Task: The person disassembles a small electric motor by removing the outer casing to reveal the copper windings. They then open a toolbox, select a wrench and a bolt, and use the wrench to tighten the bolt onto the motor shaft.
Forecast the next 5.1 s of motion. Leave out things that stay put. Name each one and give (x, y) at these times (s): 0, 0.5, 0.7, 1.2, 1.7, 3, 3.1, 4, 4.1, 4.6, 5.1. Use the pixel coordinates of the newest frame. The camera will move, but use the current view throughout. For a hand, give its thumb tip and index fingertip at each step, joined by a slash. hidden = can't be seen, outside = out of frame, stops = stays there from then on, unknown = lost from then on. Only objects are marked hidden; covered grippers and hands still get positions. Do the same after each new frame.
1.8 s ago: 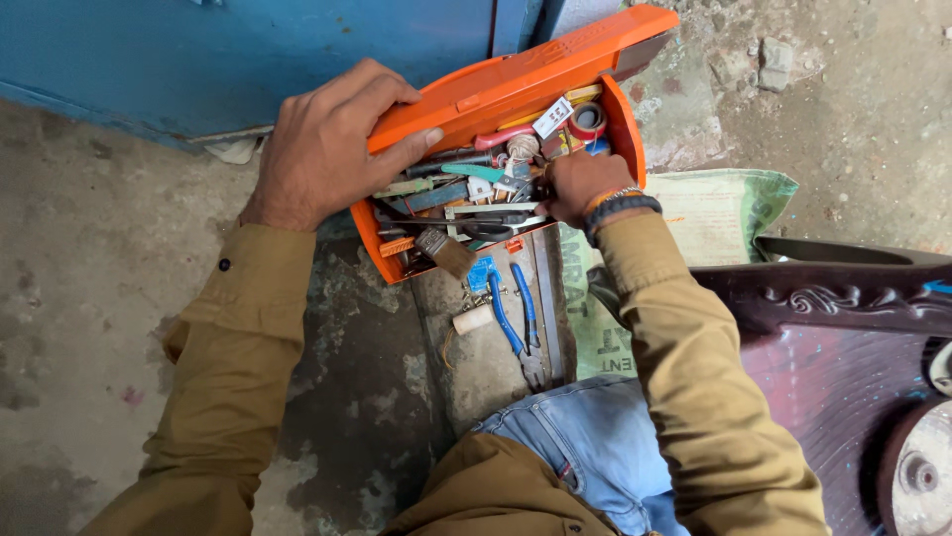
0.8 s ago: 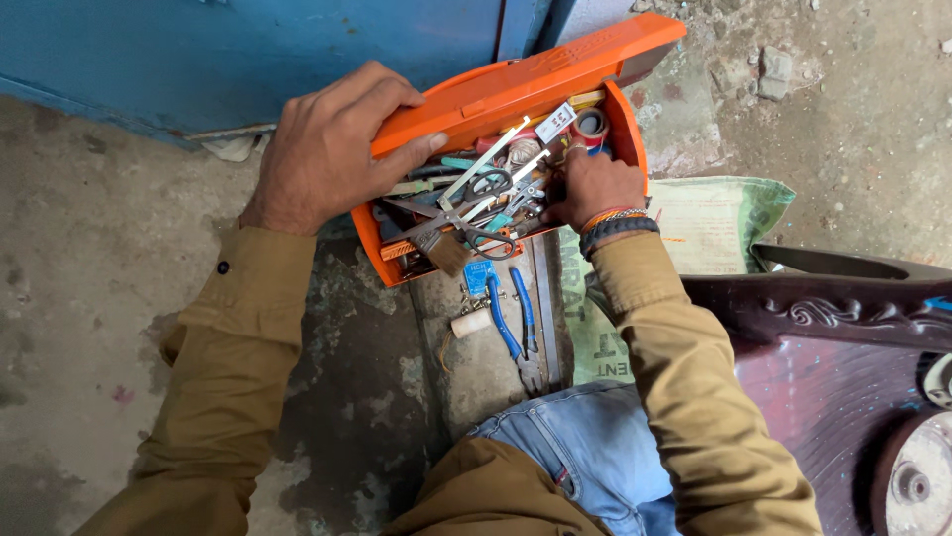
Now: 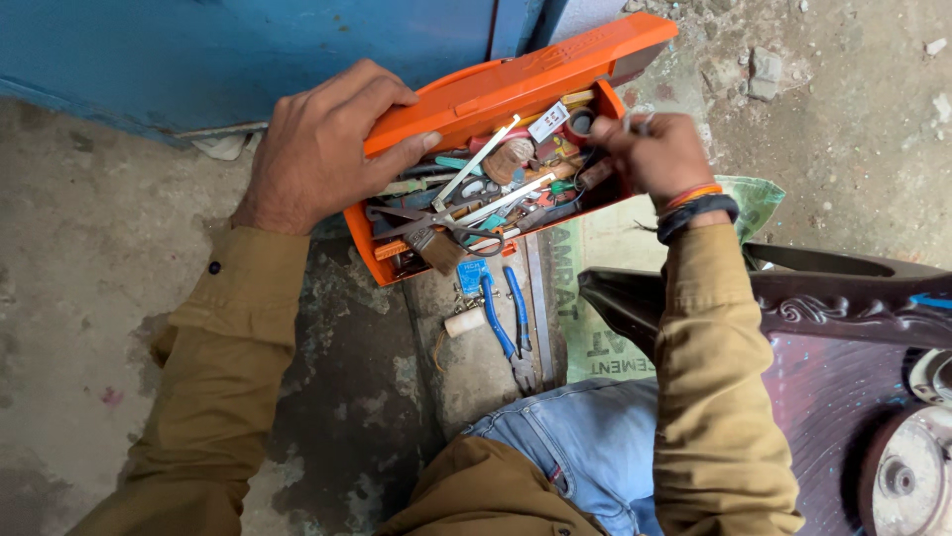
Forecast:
small flat metal strip: hidden hidden hidden hidden (731, 322) (850, 385) stops
right hand: (596, 128)/(595, 149) (553, 205)/(558, 179) (544, 209)/(555, 185) (546, 205)/(557, 186) (777, 348)/(778, 344) (565, 166)/(597, 127) (563, 171)/(592, 137) (524, 185)/(537, 155) (499, 185)/(514, 148) (482, 185)/(502, 173) (437, 195)/(443, 183)

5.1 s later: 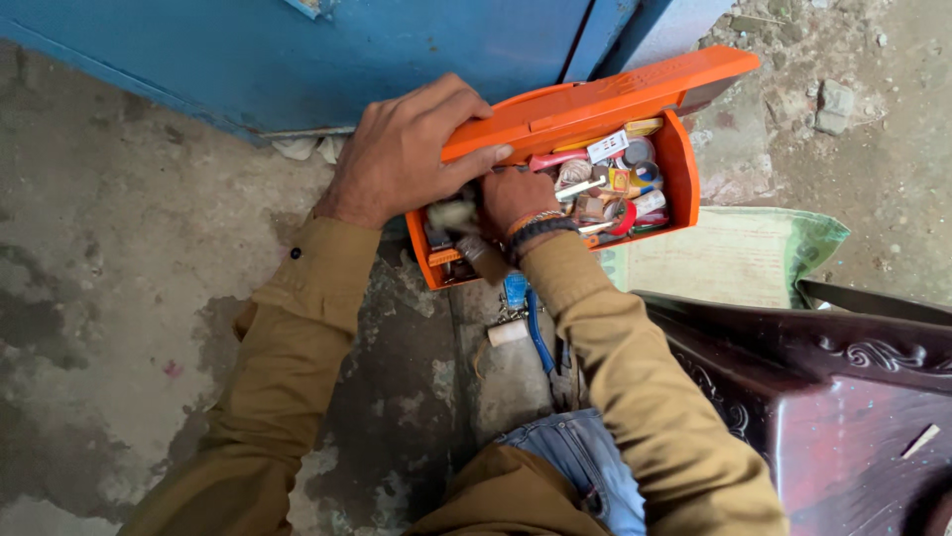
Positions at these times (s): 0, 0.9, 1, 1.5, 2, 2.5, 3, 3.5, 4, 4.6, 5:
black-handled scissors: (508, 231) (508, 231) (508, 231) (508, 231) (508, 231) (508, 231) (498, 238) (531, 197) (589, 172) stops
worn brown paintbrush: (480, 255) (480, 255) (480, 255) (480, 255) (480, 255) (480, 255) (480, 255) (526, 223) hidden hidden hidden
orange toothed plastic strip: (445, 256) (445, 256) (445, 256) (445, 256) (445, 256) (445, 256) (445, 256) (445, 256) (445, 256) (463, 268) (460, 263)
right hand: (486, 203)/(493, 192) (461, 189)/(469, 185) (459, 184)/(463, 185) (476, 188)/(478, 182) (657, 188)/(640, 185) (652, 174)/(607, 170) (493, 255)/(525, 221) (546, 194)/(555, 183) (519, 253)/(515, 229) (502, 260)/(488, 242) (483, 243)/(482, 231)

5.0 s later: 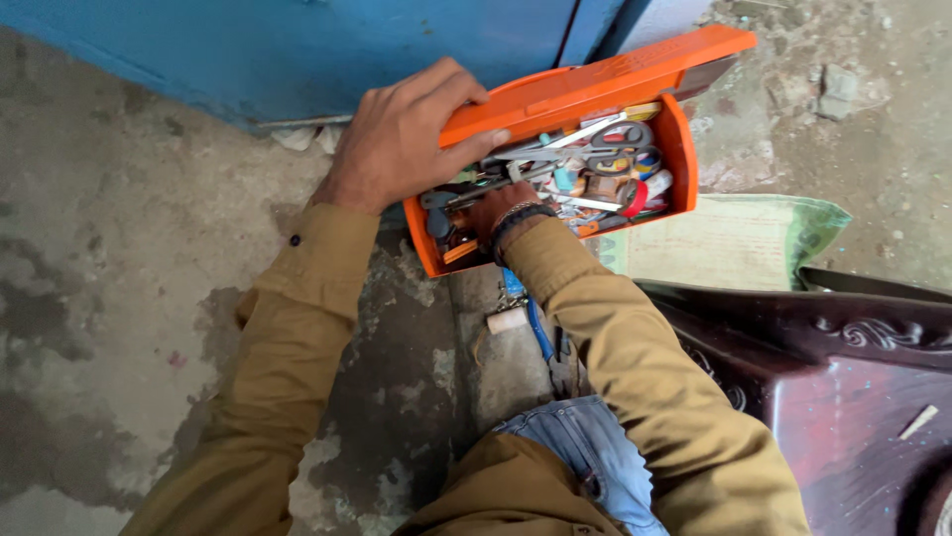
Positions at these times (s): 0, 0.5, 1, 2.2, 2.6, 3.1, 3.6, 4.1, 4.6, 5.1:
orange toolbox lid: (585, 88) (580, 91) (575, 89) (567, 89) (563, 93) (551, 99) (553, 98) stops
black-handled scissors: (580, 152) (580, 152) (580, 152) (580, 152) (581, 172) (583, 208) (594, 209) (619, 221) hidden hidden
orange toothed plastic strip: (460, 250) (481, 239) (502, 228) stops
left hand: (501, 136)/(474, 103) (499, 138)/(473, 103) (498, 132)/(472, 101) (500, 129)/(477, 92) (498, 115)/(480, 90) (491, 99)/(467, 79) (513, 109)/(503, 65) (580, 178)/(594, 153) (603, 206)/(590, 161) (593, 205)/(575, 179)
right hand: (485, 233)/(484, 221) (495, 203)/(509, 183) (600, 214)/(633, 193) (583, 221)/(602, 204) (579, 175)/(595, 151) (587, 207)/(603, 189) (608, 181)/(633, 152) (592, 230)/(612, 214) (622, 186)/(628, 174) (597, 172)/(615, 163)

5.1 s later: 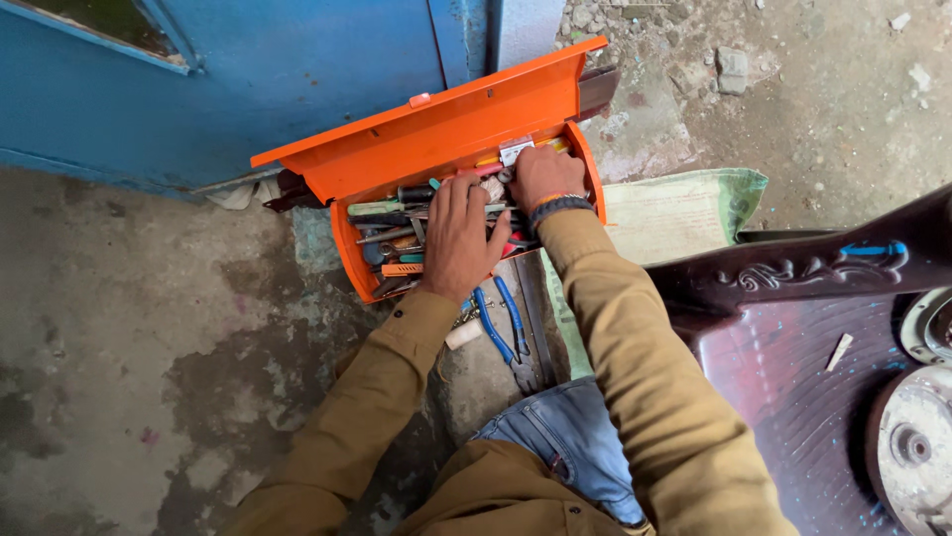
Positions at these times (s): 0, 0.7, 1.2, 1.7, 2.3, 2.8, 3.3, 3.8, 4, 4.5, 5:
flat silver hooked wrench: hidden hidden hidden hidden (553, 258) (544, 230) (535, 204) (522, 195) (517, 194) (495, 206) (514, 209)
round silver bearing: hidden hidden hidden hidden (505, 195) (503, 191) (512, 191) (473, 180) (465, 190) (451, 203) (452, 208)
left hand: (506, 217)/(484, 197) (503, 227)/(485, 199) (505, 228)/(484, 198) (505, 229)/(484, 199) (518, 217)/(500, 168) (505, 213)/(502, 179) (499, 198)/(508, 172) (462, 184)/(470, 163) (460, 191)/(461, 168) (446, 205)/(449, 185) (453, 215)/(450, 190)
right hand: (516, 185)/(530, 174) (512, 186)/(527, 177) (513, 187)/(531, 177) (504, 183)/(521, 179) (530, 180)/(521, 191) (523, 202)/(521, 209) (510, 208)/(506, 199) (517, 210)/(521, 190) (514, 205)/(524, 196) (496, 221)/(503, 206) (507, 217)/(530, 212)

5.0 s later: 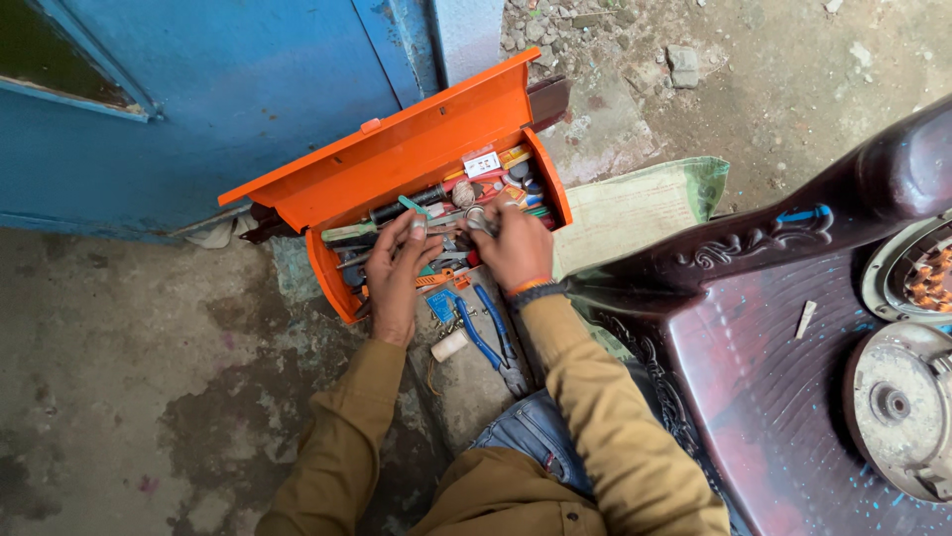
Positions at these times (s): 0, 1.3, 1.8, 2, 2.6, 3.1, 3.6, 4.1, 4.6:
flat silver hooked wrench: (479, 220) outside outside outside outside outside outside outside outside
round silver bearing: (418, 225) outside outside outside outside outside outside outside hidden
left hand: (419, 231)/(415, 208) outside outside outside outside outside outside outside outside
right hand: (474, 229)/(495, 221) outside outside outside outside outside outside outside outside

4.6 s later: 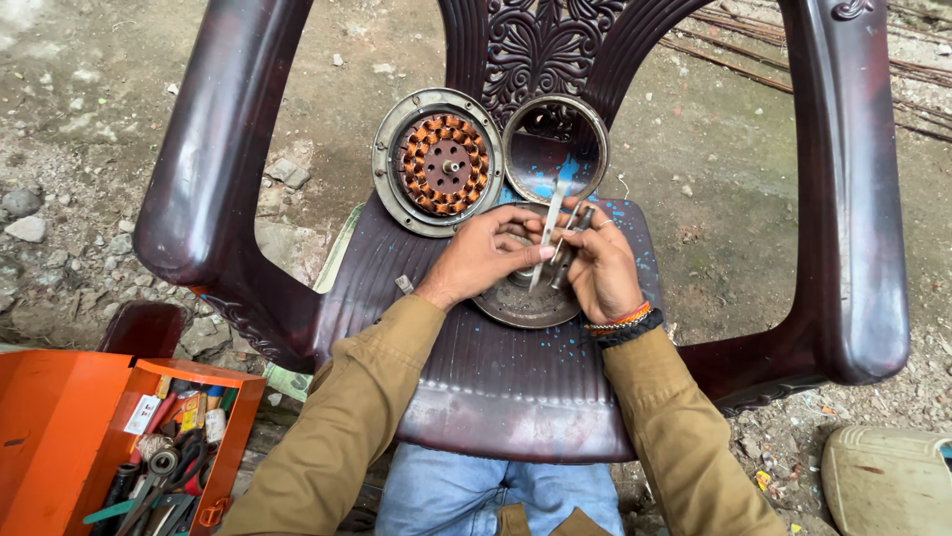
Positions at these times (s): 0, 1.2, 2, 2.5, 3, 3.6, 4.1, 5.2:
flat silver hooked wrench: (549, 231) (520, 236) (522, 227) (505, 210) (513, 217) (509, 218) (492, 199) (482, 186)
dark bolt with crosspiece: (571, 247) (565, 231) (575, 246) (560, 221) (579, 228) (532, 238) (522, 226) (533, 207)
left hand: (544, 254)/(542, 225) (534, 241)/(536, 226) (527, 244)/(531, 208) (506, 216)/(514, 201) (542, 234)/(545, 210) (540, 239)/(529, 229) (523, 219)/(522, 210) (513, 207)/(508, 193)
right hand: (569, 233)/(563, 200) (551, 239)/(547, 206) (591, 215)/(599, 196) (584, 248)/(564, 203) (582, 214)/(543, 206) (532, 258)/(529, 225) (545, 247)/(546, 229) (602, 219)/(535, 243)

